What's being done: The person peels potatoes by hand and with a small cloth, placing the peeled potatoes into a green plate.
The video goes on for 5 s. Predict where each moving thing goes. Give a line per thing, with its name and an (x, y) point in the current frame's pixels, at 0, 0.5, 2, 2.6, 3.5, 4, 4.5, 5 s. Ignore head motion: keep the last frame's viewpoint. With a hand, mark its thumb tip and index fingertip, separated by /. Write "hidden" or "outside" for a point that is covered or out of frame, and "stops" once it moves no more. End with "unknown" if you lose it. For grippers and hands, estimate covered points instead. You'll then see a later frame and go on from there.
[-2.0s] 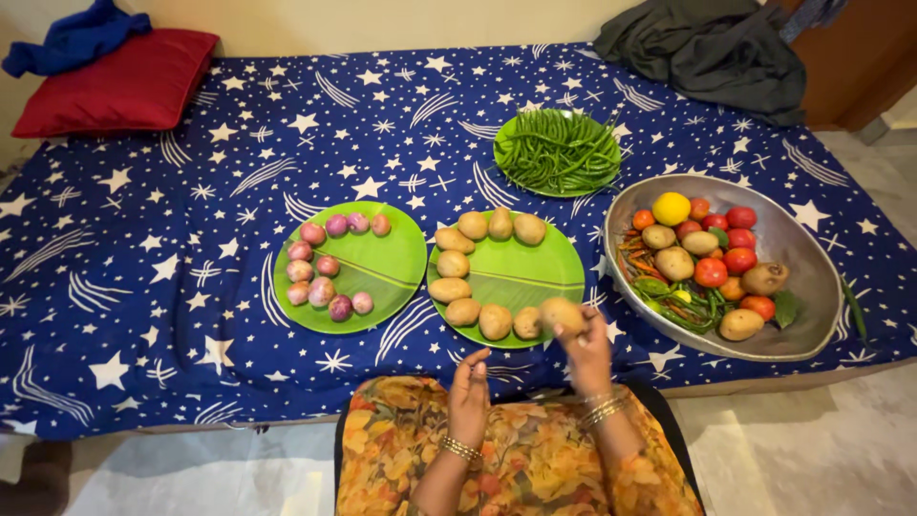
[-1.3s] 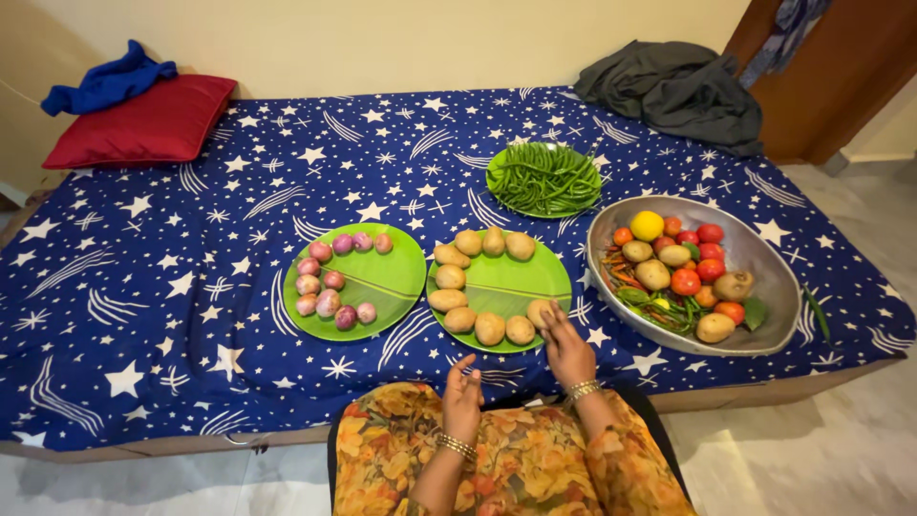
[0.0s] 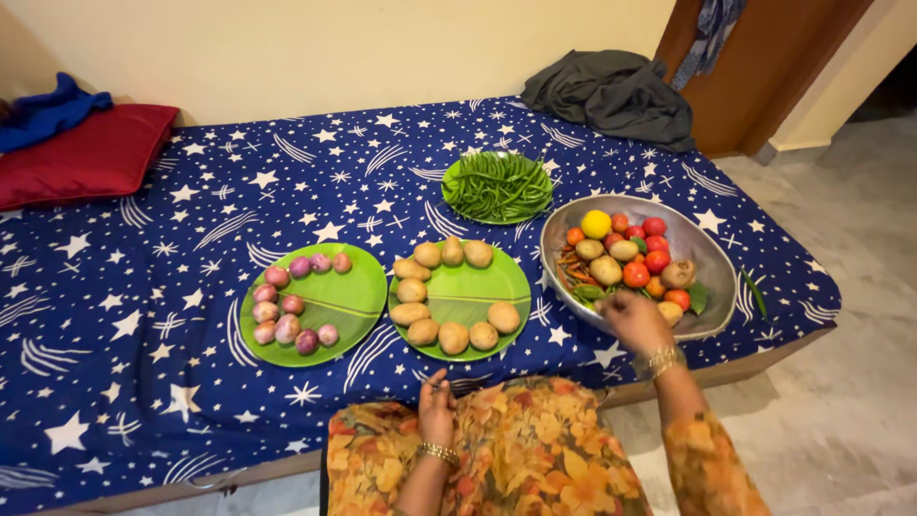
small yellowish potato: (589, 249) (581, 245) (464, 382) (455, 372) (468, 394) (496, 413) (476, 380) (461, 378)
small white cloth: hidden hidden (499, 408) (494, 382) (467, 383) (514, 406) (498, 372) (482, 379)
left hand: (445, 380)/(445, 371) (450, 377)/(453, 369) (459, 386)/(454, 365) (454, 378)/(442, 354) (453, 376)/(476, 378) (505, 411)/(506, 402) (474, 381)/(474, 371) (475, 382)/(457, 354)
right hand: (598, 308)/(607, 312) (574, 242)/(587, 232) (494, 361)/(479, 376) (472, 376)/(466, 367) (455, 386)/(458, 365) (513, 356)/(507, 385) (517, 344)/(490, 336) (478, 397)/(476, 348)

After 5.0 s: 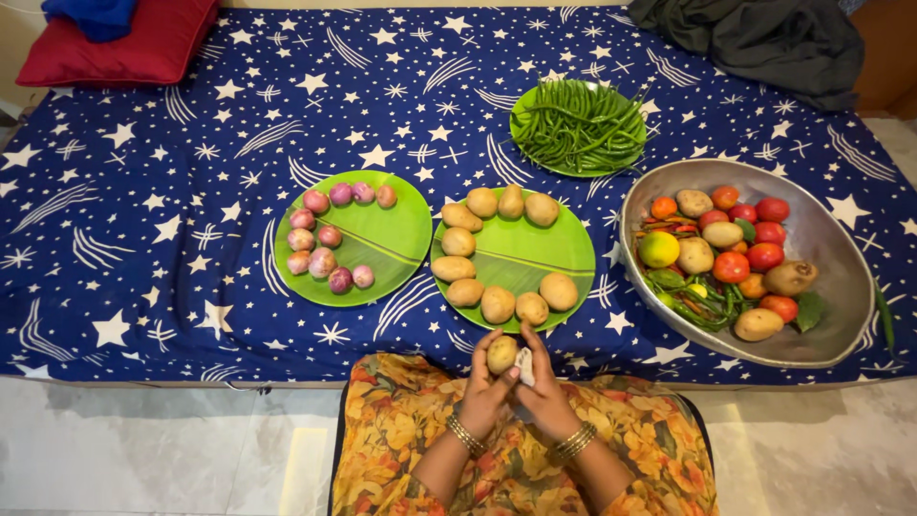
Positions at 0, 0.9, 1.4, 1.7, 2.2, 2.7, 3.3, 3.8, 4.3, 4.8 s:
small yellowish potato: (502, 354) (501, 355) (524, 370) (535, 373) (527, 367) (539, 366) (543, 374) (528, 357) (527, 357) (532, 370)
small white cloth: (526, 365) (520, 360) (534, 365) (544, 362) (539, 359) (549, 363) (553, 360) (550, 369) (551, 365) (567, 358)
left hand: (519, 369)/(502, 331) (499, 378)/(505, 334) (522, 387)/(527, 342) (527, 395)/(539, 350) (520, 387)/(526, 343) (534, 393)/(532, 351) (547, 400)/(533, 358) (524, 369)/(517, 338) (519, 366)/(515, 342) (509, 363)/(526, 358)
right hand: (518, 384)/(525, 328) (529, 365)/(520, 344) (525, 361)/(521, 354) (552, 348)/(534, 352) (530, 360)/(516, 348) (523, 369)/(534, 345) (567, 346)/(538, 358) (552, 348)/(535, 348) (534, 358)/(533, 346) (556, 347)/(538, 347)

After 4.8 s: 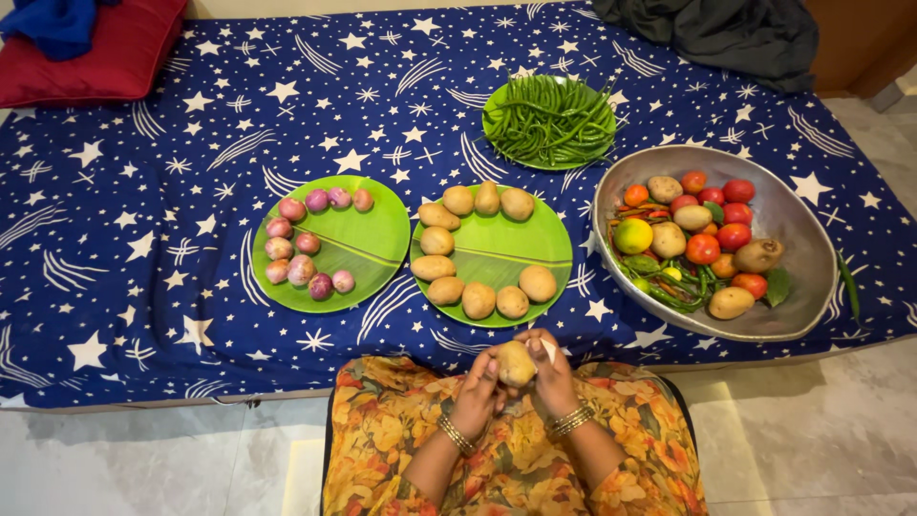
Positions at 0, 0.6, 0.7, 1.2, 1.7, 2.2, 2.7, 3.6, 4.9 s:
small yellowish potato: (514, 364) (514, 359) (517, 360) (509, 346) (495, 340) (513, 359) (512, 368) (511, 348) (506, 363)
small white cloth: (547, 350) (546, 350) (551, 348) (532, 354) (503, 363) (524, 359) (533, 354) (536, 351) (529, 358)
left hand: (491, 359)/(509, 353) (510, 370)/(505, 340) (509, 369)/(507, 339) (501, 362)/(494, 330) (492, 369)/(477, 327) (524, 381)/(502, 352) (524, 380)/(508, 344) (507, 368)/(492, 328) (512, 382)/(505, 344)
right hand: (536, 340)/(520, 342) (536, 339)/(515, 342) (540, 336)/(518, 342) (517, 357)/(515, 316) (522, 357)/(509, 320) (534, 345)/(519, 344) (542, 341)/(521, 349) (529, 347)/(518, 336) (518, 357)/(513, 357)

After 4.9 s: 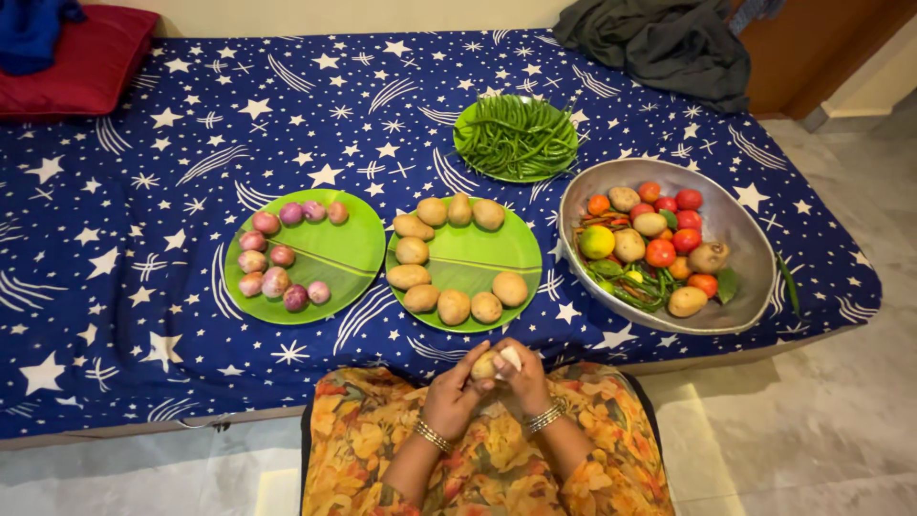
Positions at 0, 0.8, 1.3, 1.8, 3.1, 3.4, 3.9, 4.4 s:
left hand: (493, 381)/(486, 345) (506, 394)/(477, 337) (495, 379)/(483, 338) (494, 382)/(483, 340) (469, 361)/(481, 369) (486, 373)/(478, 370) (469, 361)/(475, 358) (477, 363)/(468, 353)
right hand: (498, 357)/(493, 359) (507, 341)/(494, 354) (509, 346)/(493, 346) (520, 335)/(506, 342) (499, 360)/(488, 353) (506, 350)/(495, 365) (498, 353)/(490, 364) (493, 363)/(485, 358)

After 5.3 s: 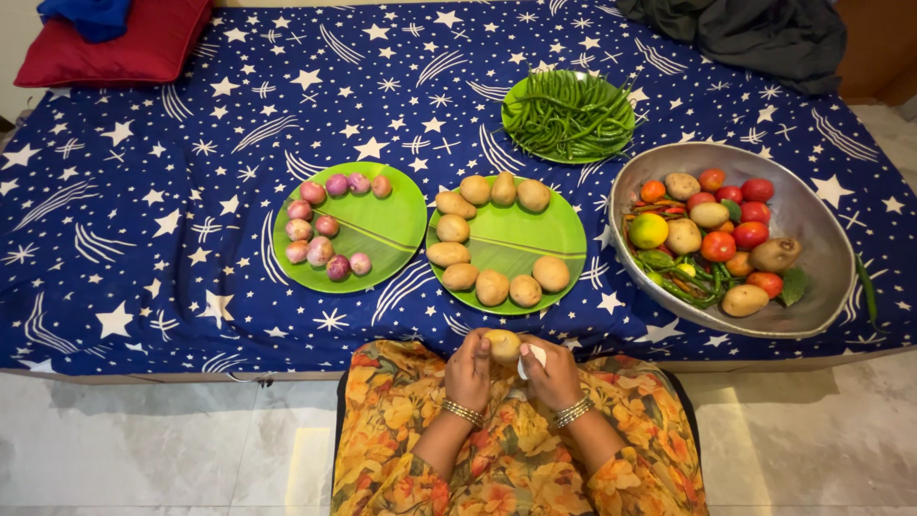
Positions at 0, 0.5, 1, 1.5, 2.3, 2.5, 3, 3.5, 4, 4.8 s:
small yellowish potato: (502, 345) (502, 347) (527, 340) (534, 345) (527, 337) (531, 332) (527, 343) (523, 342) (537, 356) (534, 351)
small white cloth: (532, 358) (534, 357) (543, 352) (547, 362) (544, 355) (543, 348) (524, 365) (540, 366) (558, 341) (563, 332)
left hand: (485, 337)/(490, 335) (487, 338)/(491, 334) (527, 359)/(518, 329) (526, 363)/(518, 333) (521, 359)/(508, 336) (516, 360)/(514, 337) (536, 369)/(508, 320) (528, 362)/(509, 316) (539, 377)/(536, 334) (532, 372)/(525, 335)
right hand: (521, 343)/(515, 340) (520, 344)/(516, 340) (532, 334)/(527, 325) (559, 321)/(536, 328) (554, 322)/(536, 323) (523, 341)/(528, 312) (542, 334)/(521, 325) (550, 325)/(526, 323) (543, 324)/(535, 328) (551, 317)/(537, 323)

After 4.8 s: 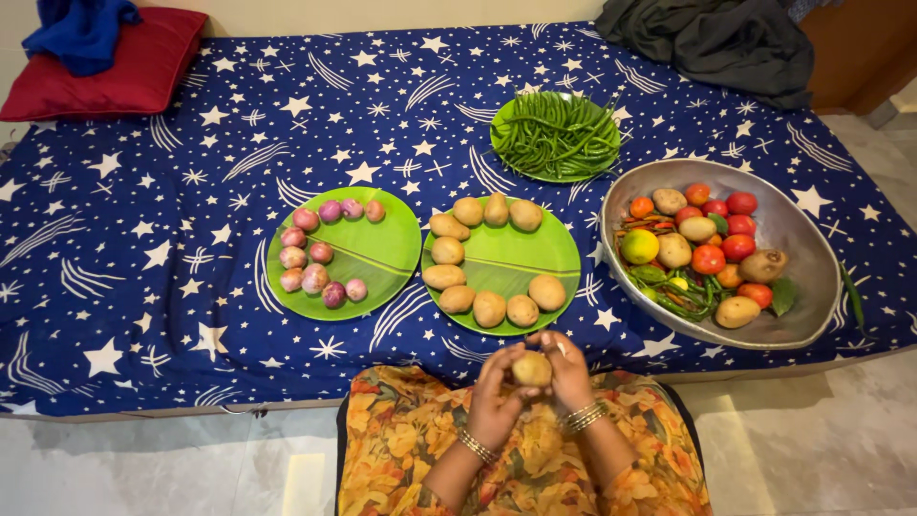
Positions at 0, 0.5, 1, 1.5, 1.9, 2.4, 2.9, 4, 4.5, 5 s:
small yellowish potato: (532, 370) (497, 358) (462, 344) (483, 352) (486, 372) (501, 370) (509, 377) (504, 360) (514, 361) (515, 367)
small white cloth: (559, 348) (584, 283) (554, 338) (557, 342) (495, 378) (513, 367) (530, 360) (525, 350) (518, 342) (525, 381)
left hand: (531, 391)/(522, 354) (482, 350)/(473, 328) (441, 341)/(445, 314) (465, 347)/(472, 339) (474, 362)/(485, 357) (503, 375)/(498, 359) (488, 371)/(506, 363) (508, 381)/(493, 358) (515, 384)/(502, 346) (524, 384)/(509, 344)
right hand: (546, 334)/(533, 341) (566, 277)/(572, 293) (550, 315)/(546, 323) (542, 343)/(561, 322) (495, 382)/(501, 340) (519, 364)/(515, 348) (535, 352)/(527, 350) (533, 353)/(520, 345) (528, 356)/(513, 348) (544, 354)/(512, 364)

